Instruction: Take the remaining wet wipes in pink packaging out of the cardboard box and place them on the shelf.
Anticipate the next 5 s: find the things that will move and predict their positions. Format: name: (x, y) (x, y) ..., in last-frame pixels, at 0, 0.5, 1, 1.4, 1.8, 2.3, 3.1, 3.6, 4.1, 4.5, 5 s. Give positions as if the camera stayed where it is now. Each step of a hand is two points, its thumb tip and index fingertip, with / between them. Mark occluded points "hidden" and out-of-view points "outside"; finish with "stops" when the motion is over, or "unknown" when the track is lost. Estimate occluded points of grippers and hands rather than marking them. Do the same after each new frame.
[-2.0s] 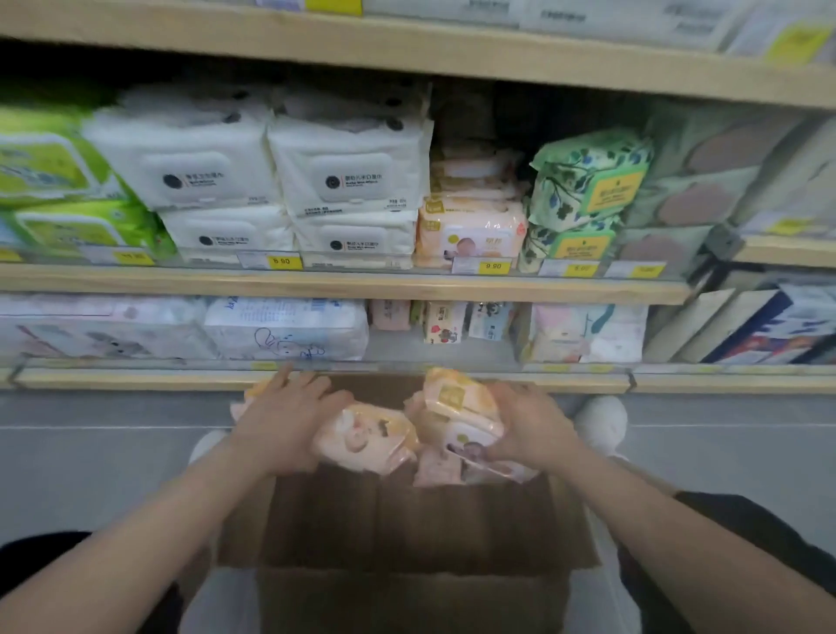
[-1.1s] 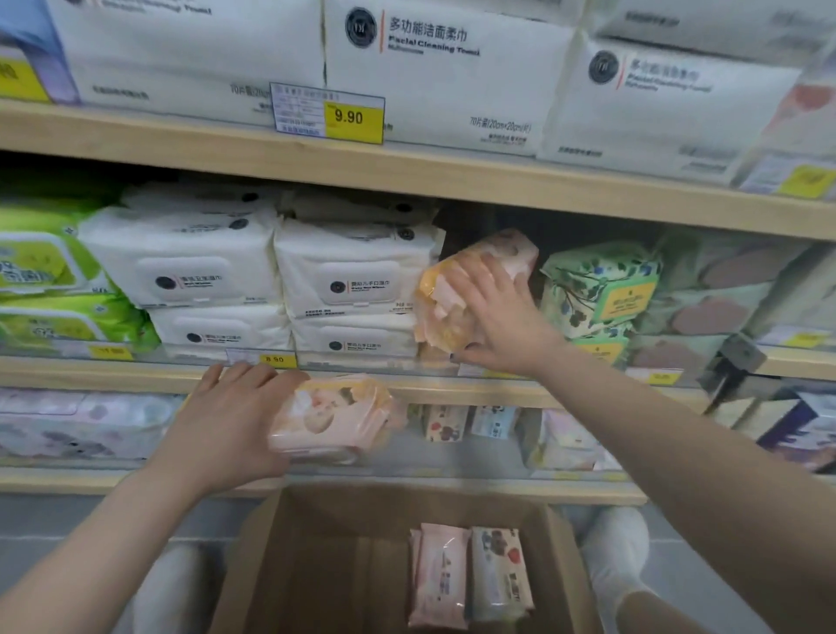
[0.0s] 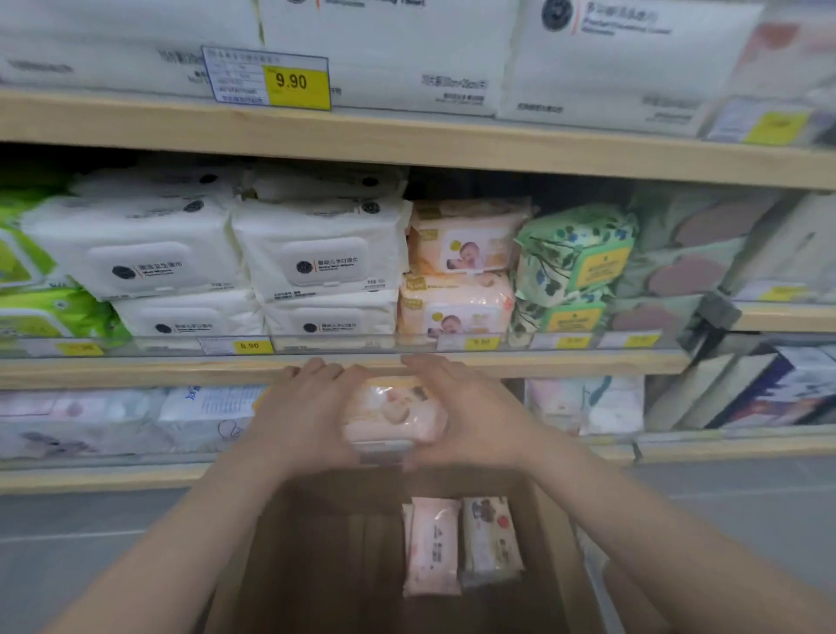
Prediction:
orange baby wipes pack: (381, 413) (454, 409) (431, 289) (436, 279) (449, 273) (458, 266) (468, 262) stops
small pink wipes pack: (434, 545) (434, 545) (434, 545) (434, 545) (434, 545) (434, 545) (434, 545) (434, 545) (428, 555) (389, 553) (344, 582)
small pink wipes pack: hidden hidden hidden hidden hidden hidden hidden hidden hidden (429, 518) (426, 544)
left hand: (376, 458)/(376, 374) (427, 413)/(404, 357) (376, 207)/(368, 192) (377, 241)/(369, 217) (397, 258)/(369, 218) (378, 253)/(362, 222) (384, 440)/(378, 397) (349, 523)/(354, 463) (349, 515)/(354, 461) (371, 549)/(369, 527) (334, 573)/(328, 556)
right hand: (402, 459)/(401, 357) (513, 451)/(492, 369) (441, 318)/(435, 235) (450, 283)/(428, 230) (462, 274)/(441, 215) (419, 282)/(427, 235) (446, 400)/(451, 356) (441, 552)/(450, 548) (430, 554)/(444, 556) (394, 561)/(403, 560) (423, 569)/(441, 553)

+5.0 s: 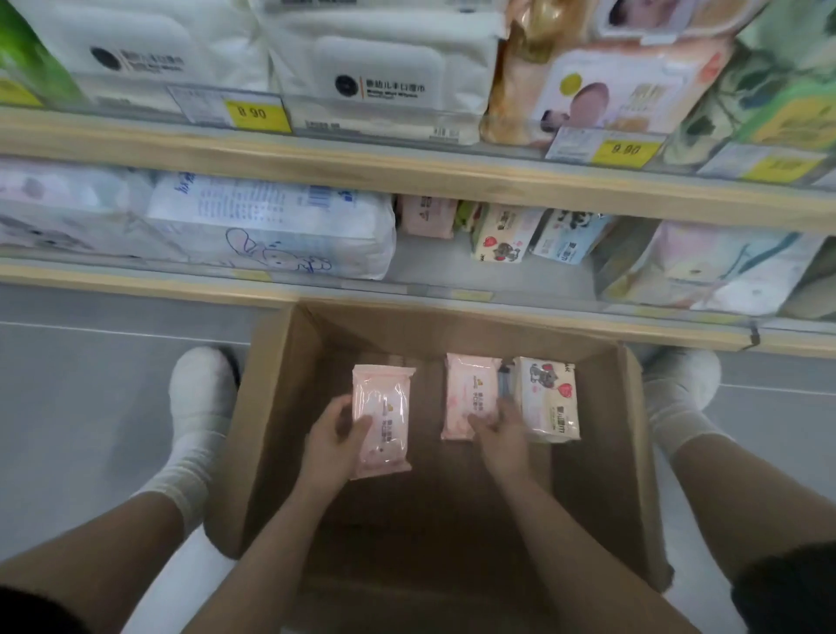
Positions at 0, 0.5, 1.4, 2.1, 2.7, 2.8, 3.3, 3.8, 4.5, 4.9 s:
small pink wipes pack: (381, 420) (377, 422) (321, 281) (334, 276) (433, 231) (433, 230) (423, 225) stops
small pink wipes pack: (472, 396) (467, 405) (430, 236) (428, 214) hidden hidden hidden hidden hidden hidden
cream elephant-print wipes pack: (547, 399) (547, 399) (547, 399) (547, 399) (547, 399) (547, 399) (547, 399) (547, 399) (550, 402) (527, 399)
left hand: (372, 415)/(365, 397) (370, 417)/(366, 396) (298, 279)/(295, 260) (313, 279)/(310, 258) (354, 309)/(355, 278) (352, 321)/(353, 291) (356, 325)/(357, 288) (463, 375)/(469, 336) (548, 407)/(527, 391) (509, 404)/(507, 405)
right hand: (466, 419)/(486, 406) (481, 416)/(486, 406) (442, 253)/(449, 248) (435, 238)/(449, 219) (444, 243)/(447, 239) (441, 239)/(451, 243) (439, 255)/(450, 225) (587, 340)/(581, 315) (615, 405)/(630, 371) (618, 407)/(633, 371)

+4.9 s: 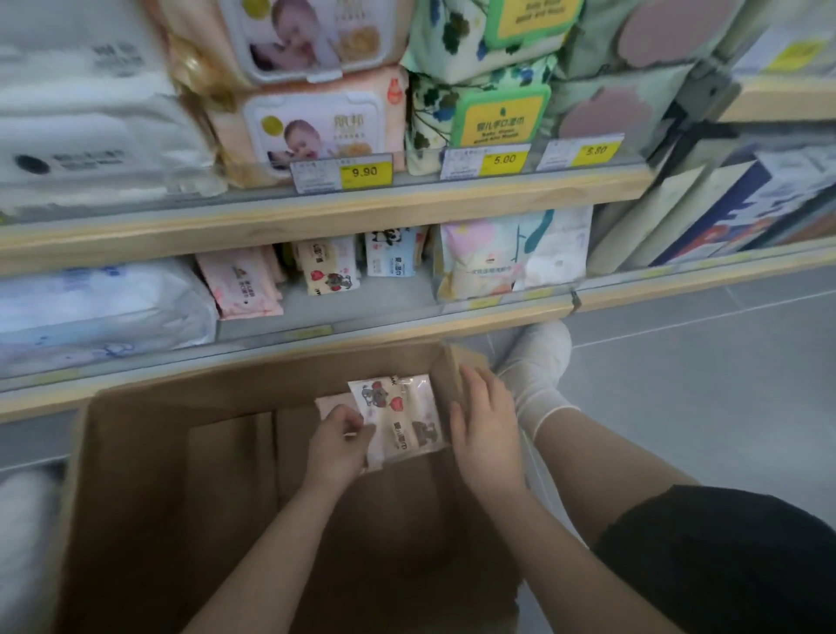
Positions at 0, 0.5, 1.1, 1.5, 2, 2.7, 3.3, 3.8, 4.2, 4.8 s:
cream elephant-print wipes pack: (385, 418) (266, 470) (269, 446) (223, 372) (226, 366) (316, 308) (334, 278) stops
cream elephant-print wipes pack: (423, 412) (406, 406) (380, 387) (326, 279) (329, 270) (302, 253) hidden hidden hidden hidden
left hand: (370, 429)/(363, 432) (249, 487)/(236, 474) (253, 461)/(242, 446) (203, 386)/(194, 370) (208, 378)/(201, 364) (276, 359)/(269, 340) (263, 397)/(250, 363) (295, 378)/(288, 349) (392, 436)/(384, 413) (407, 434)/(390, 424)
right hand: (456, 402)/(461, 364) (396, 419)/(428, 385) (377, 392)/(390, 378) (335, 281)/(339, 278) (348, 278)/(362, 267) (333, 312)/(333, 306) (353, 280)/(364, 271) (436, 336)/(439, 324) (459, 397)/(466, 375) (455, 398)/(461, 374)

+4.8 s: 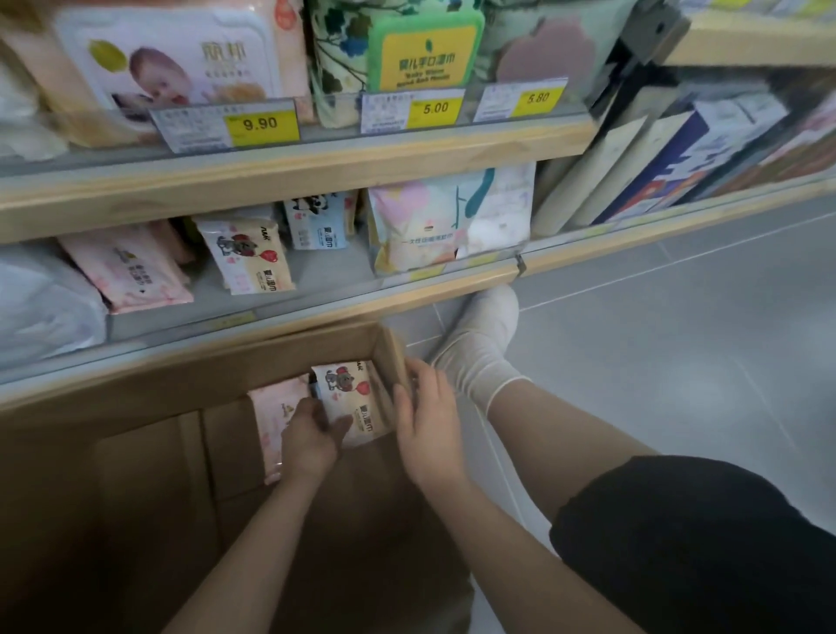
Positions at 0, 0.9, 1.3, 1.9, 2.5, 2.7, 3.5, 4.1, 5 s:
cream elephant-print wipes pack: (349, 401) (205, 466) (205, 445) (158, 353) (187, 337) (245, 305) (321, 242) stops
cream elephant-print wipes pack: hidden (344, 396) (316, 389) (298, 238) (286, 232) (280, 219) hidden hidden hidden
left hand: (352, 420)/(333, 412) (202, 492)/(183, 485) (200, 473)/(184, 464) (154, 382)/(135, 362) (178, 369)/(164, 351) (235, 335)/(221, 317) (234, 382)/(221, 351) (308, 442)/(302, 412) (347, 421)/(333, 416)
right hand: (398, 383)/(404, 356) (340, 414)/(357, 378) (320, 418)/(345, 351) (280, 260)/(326, 225) (290, 259)/(303, 236) (268, 315)/(270, 308) (349, 245)/(348, 239) (410, 387)/(414, 368) (405, 391)/(411, 372)

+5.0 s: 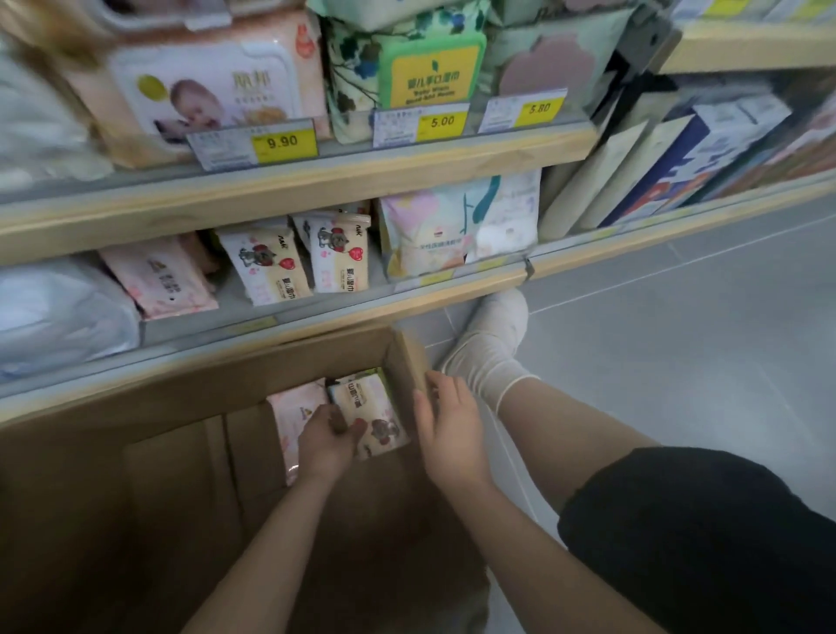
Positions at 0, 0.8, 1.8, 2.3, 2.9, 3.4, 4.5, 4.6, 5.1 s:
small pink wipes pack: (295, 421) (295, 421) (295, 421) (295, 421) (295, 421) (295, 421) (295, 421) (297, 434) (288, 450)
cream elephant-print wipes pack: (370, 414) (233, 470) (185, 426) (145, 400) (191, 375) (335, 257) (321, 264) stops
green cartoon wipes pack: hidden (358, 392) (334, 363) (263, 261) (230, 281) stops
left hand: (363, 421)/(349, 417) (226, 481)/(210, 472) (174, 444)/(152, 431) (130, 423)/(116, 402) (173, 399)/(159, 375) (254, 382)/(240, 334) (133, 475)/(119, 390) (141, 471)/(121, 388) (168, 482)/(120, 403)
right hand: (419, 390)/(424, 373) (338, 422)/(376, 379) (310, 386)/(353, 348) (219, 287)/(279, 253) (244, 339)/(250, 300) (360, 255)/(372, 266) (312, 427)/(318, 421) (309, 433)/(321, 428) (326, 442)/(333, 443)

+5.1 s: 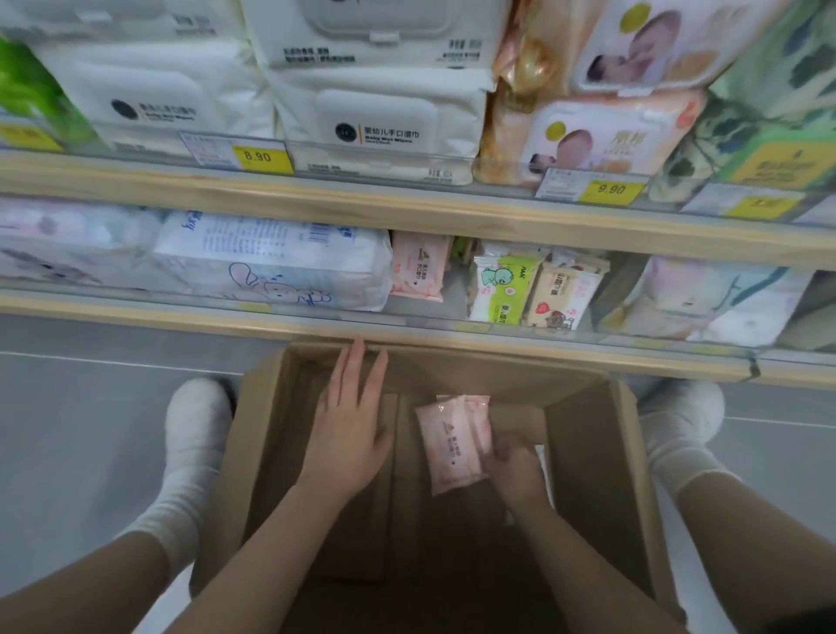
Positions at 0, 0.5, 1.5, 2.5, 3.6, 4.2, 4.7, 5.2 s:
small pink wipes pack: (451, 446) (448, 445) (405, 453) (373, 444) (325, 353) (319, 358) (394, 372) (440, 280)
small pink wipes pack: (481, 418) (481, 418) (481, 418) (461, 436) (440, 278) (419, 270) (409, 275) hidden
left hand: (383, 429)/(379, 352) (371, 463)/(363, 397) (401, 455)/(396, 438) (370, 442)/(364, 424) (322, 352)/(312, 329) (310, 357)/(308, 334) (387, 375)/(388, 342) (327, 420)/(325, 351)
right hand: (487, 455)/(491, 458) (467, 457)/(482, 446) (435, 478)/(437, 451) (466, 446)/(472, 437) (456, 286)/(462, 289) (436, 289)/(452, 263) (411, 385)/(406, 363) (460, 298)/(467, 299)

